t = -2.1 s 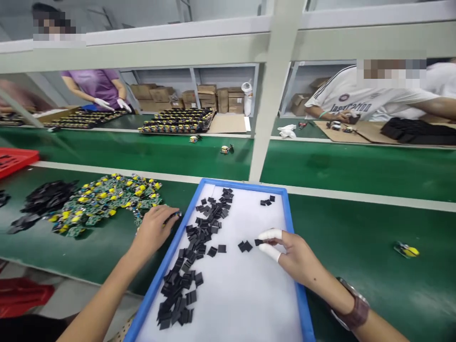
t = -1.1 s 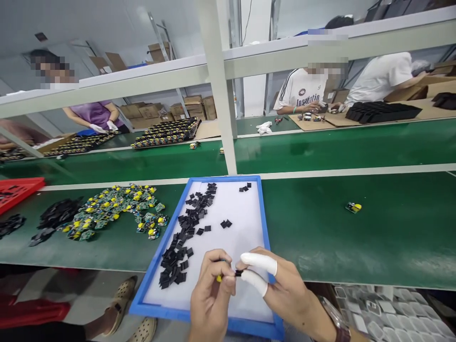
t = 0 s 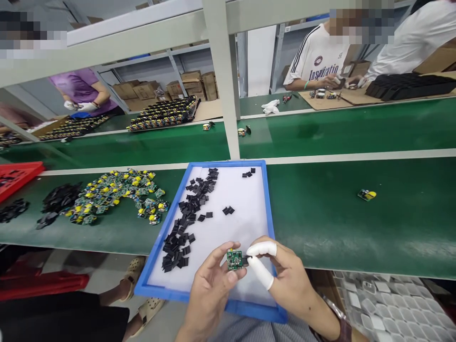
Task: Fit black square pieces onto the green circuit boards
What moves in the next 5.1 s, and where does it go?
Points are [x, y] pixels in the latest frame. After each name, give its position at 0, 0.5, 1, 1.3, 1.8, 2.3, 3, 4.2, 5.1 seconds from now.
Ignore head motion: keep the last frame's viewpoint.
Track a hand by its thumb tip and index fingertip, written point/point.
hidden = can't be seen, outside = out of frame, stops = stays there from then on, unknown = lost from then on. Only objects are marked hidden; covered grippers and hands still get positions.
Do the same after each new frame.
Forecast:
green circuit board with yellow part: [234, 258] [240, 275] [236, 279] [237, 279] [238, 267] [241, 268] [245, 271] [246, 279] [239, 275]
black square piece: [245, 260] [248, 266] [247, 270] [246, 274] [244, 268] [247, 268] [248, 270] hidden hidden
left hand: [235, 267]/[233, 246] [236, 271]/[245, 261] [235, 279]/[243, 260] [235, 278]/[245, 260] [236, 264]/[238, 250] [247, 282]/[241, 257] [250, 285]/[244, 262] [250, 287]/[254, 264] [244, 279]/[245, 258]
right hand: [254, 260]/[249, 259] [257, 267]/[253, 265] [257, 271]/[250, 270] [258, 278]/[248, 274] [254, 271]/[244, 267] [255, 270]/[247, 267] [254, 273]/[244, 268] [252, 275]/[252, 267] [251, 282]/[247, 260]

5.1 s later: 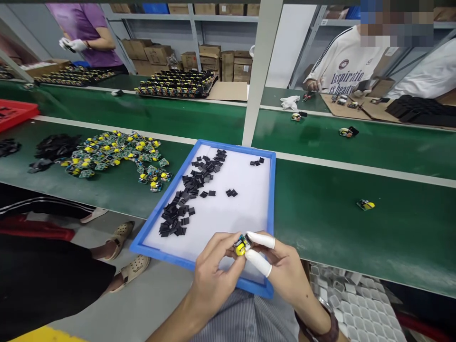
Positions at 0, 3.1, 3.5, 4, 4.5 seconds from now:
green circuit board with yellow part: [241, 247] hidden [418, 220] stops
green circuit board with yellow part: [165, 176] hidden [148, 179] [228, 227] [238, 241]
black square piece: [234, 193] [230, 193] [236, 189] [247, 224] [251, 234]
left hand: [239, 253]/[246, 235] [168, 178]/[173, 179] [162, 170]/[165, 169] [222, 224]/[228, 213] [239, 251]/[240, 226]
right hand: [247, 257]/[245, 238] [238, 191]/[232, 194] [242, 191]/[235, 189] [254, 231]/[250, 220] [256, 241]/[253, 234]

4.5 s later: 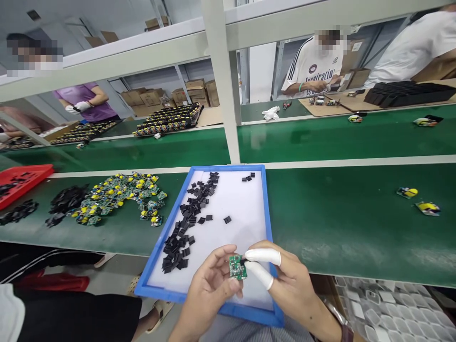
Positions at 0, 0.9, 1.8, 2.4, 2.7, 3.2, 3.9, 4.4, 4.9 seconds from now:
green circuit board with yellow part: [237, 267] [231, 280] [233, 276] [236, 273] [236, 273] [239, 274] [245, 280] [242, 283] [236, 278]
black square piece: [243, 260] [243, 266] [241, 272] [241, 272] [241, 270] [243, 273] hidden hidden [243, 274]
left hand: [236, 280]/[237, 251] [223, 262]/[236, 260] [230, 276]/[235, 255] [242, 290]/[236, 263] [244, 287]/[237, 261] [247, 289]/[242, 263] [249, 289]/[250, 265] [248, 291]/[244, 270] [243, 288]/[235, 273]
right hand: [252, 266]/[244, 260] [252, 270]/[246, 266] [250, 275]/[244, 269] [251, 282]/[238, 277] [247, 276]/[243, 276] [251, 277]/[243, 277] [252, 275]/[252, 269] [251, 283]/[252, 274] [250, 282]/[249, 278]

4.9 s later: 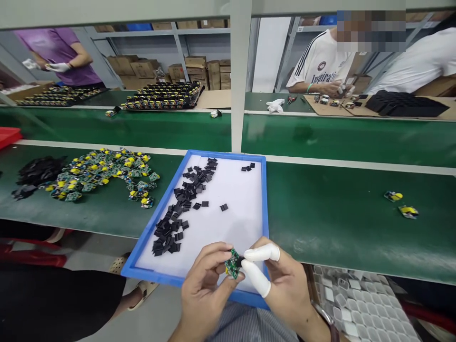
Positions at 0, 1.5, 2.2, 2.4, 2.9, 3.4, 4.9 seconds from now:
green circuit board with yellow part: [233, 264] [232, 280] [227, 283] [234, 275] [246, 264] [248, 266] [253, 259]
black square piece: [241, 260] hidden [246, 271] hidden hidden hidden hidden
left hand: [239, 274]/[233, 259] [247, 281]/[244, 258] [238, 283]/[243, 264] [237, 283]/[240, 265] [237, 277]/[241, 258] [240, 280]/[242, 261] [245, 276]/[246, 256]
right hand: [246, 268]/[248, 265] [250, 260]/[249, 254] [249, 285]/[250, 268] [243, 284]/[248, 272] [252, 270]/[246, 270] [250, 270]/[241, 272] [255, 270]/[250, 277]

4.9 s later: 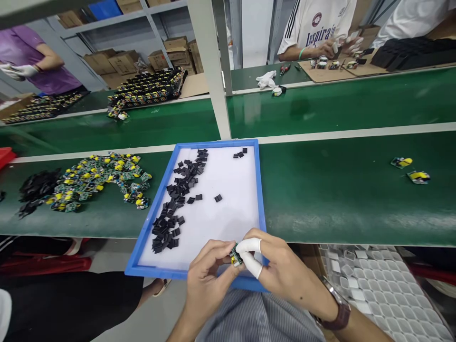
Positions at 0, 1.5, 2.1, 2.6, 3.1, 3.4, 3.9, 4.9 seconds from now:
green circuit board with yellow part: [235, 256] [221, 263] [300, 181] [346, 173] [388, 166] stops
green circuit board with yellow part: [141, 203] [141, 203] [141, 203] [141, 203] [139, 201] [141, 209] [153, 213] [222, 248]
black square piece: [218, 198] [218, 198] [218, 198] [218, 198] [218, 198] [218, 205] [219, 226] [236, 244]
left hand: [240, 265]/[238, 248] [227, 262]/[226, 247] unknown
right hand: [249, 259]/[243, 267] [232, 275]/[227, 261] [303, 186]/[301, 184] [362, 171]/[359, 174] [233, 200]/[223, 201] [233, 203]/[224, 214] [232, 228]/[217, 225] [245, 245]/[239, 242]

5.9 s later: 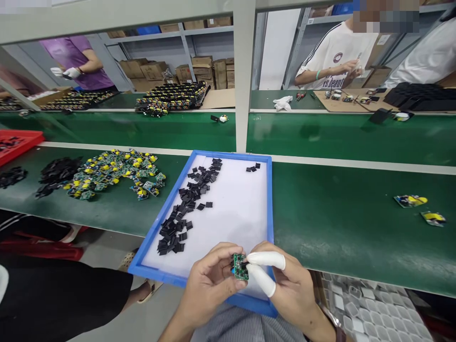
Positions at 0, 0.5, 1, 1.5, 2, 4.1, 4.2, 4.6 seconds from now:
green circuit board with yellow part: [141, 193] [141, 193] [141, 193] [141, 193] [141, 193] [141, 193] [141, 193] [148, 204]
left hand: [246, 282]/[243, 252] [246, 277]/[243, 252] [240, 274]/[241, 256] [239, 275]/[244, 258] [240, 271]/[242, 252] [144, 214]/[142, 205] [150, 205]/[150, 197] [151, 203]/[151, 199]

